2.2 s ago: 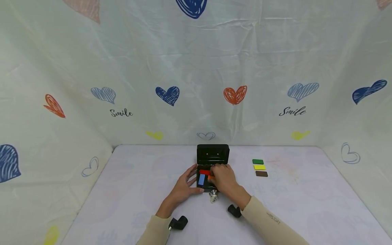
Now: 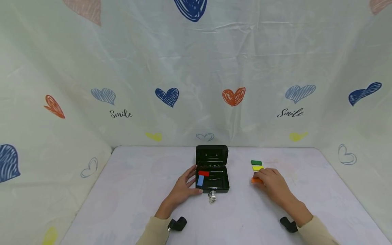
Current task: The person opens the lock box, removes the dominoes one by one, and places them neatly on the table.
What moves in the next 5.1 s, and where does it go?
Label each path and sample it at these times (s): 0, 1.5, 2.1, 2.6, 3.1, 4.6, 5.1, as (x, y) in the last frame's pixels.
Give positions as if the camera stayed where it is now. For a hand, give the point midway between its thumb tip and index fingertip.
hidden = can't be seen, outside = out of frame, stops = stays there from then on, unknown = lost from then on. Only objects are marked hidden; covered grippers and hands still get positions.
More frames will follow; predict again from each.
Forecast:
right hand: (254, 184) (258, 184) (258, 184) (255, 182) (238, 183) (202, 181) (199, 182)

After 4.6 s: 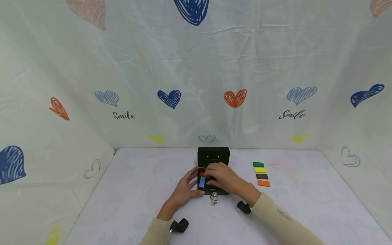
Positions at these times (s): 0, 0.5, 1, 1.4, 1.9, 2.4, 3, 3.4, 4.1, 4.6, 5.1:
light blue domino: (202, 182) (202, 182) (202, 183) (203, 183) (206, 184) (207, 183) (223, 179) (238, 181) (259, 188) (267, 191) (268, 190)
right hand: (203, 183) (201, 183) (200, 186) (200, 188) (203, 189) (203, 188) (218, 182) (234, 185) (255, 192) (263, 194) (264, 194)

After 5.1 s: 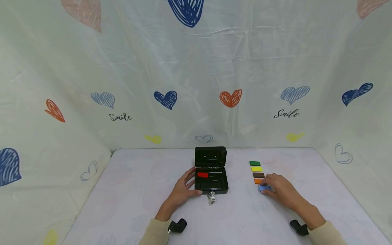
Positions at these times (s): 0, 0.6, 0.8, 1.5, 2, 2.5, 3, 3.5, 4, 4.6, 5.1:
right hand: (261, 192) (259, 192) (259, 193) (259, 192) (259, 192) (251, 189) (235, 188) (221, 185) (211, 182) (205, 179) (203, 177)

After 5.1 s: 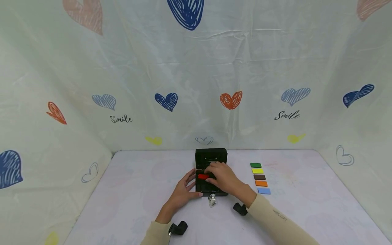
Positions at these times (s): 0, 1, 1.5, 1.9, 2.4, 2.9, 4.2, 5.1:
red domino: (203, 176) (203, 177) (204, 179) (204, 179) (204, 181) (204, 182) (228, 180) (256, 183)
right hand: (203, 179) (202, 181) (203, 183) (201, 182) (199, 183) (200, 184) (224, 183) (254, 187)

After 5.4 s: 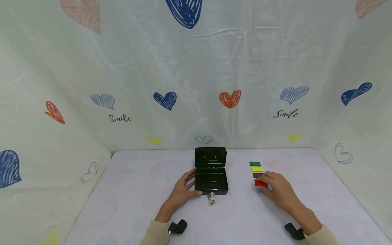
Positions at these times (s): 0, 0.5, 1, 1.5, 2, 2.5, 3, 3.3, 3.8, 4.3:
red domino: (261, 184) (267, 186) (267, 192) (266, 195) stops
right hand: (258, 187) (264, 190) (263, 196) (261, 199) (261, 202) (261, 202) (262, 201) (267, 198) (273, 195) unknown

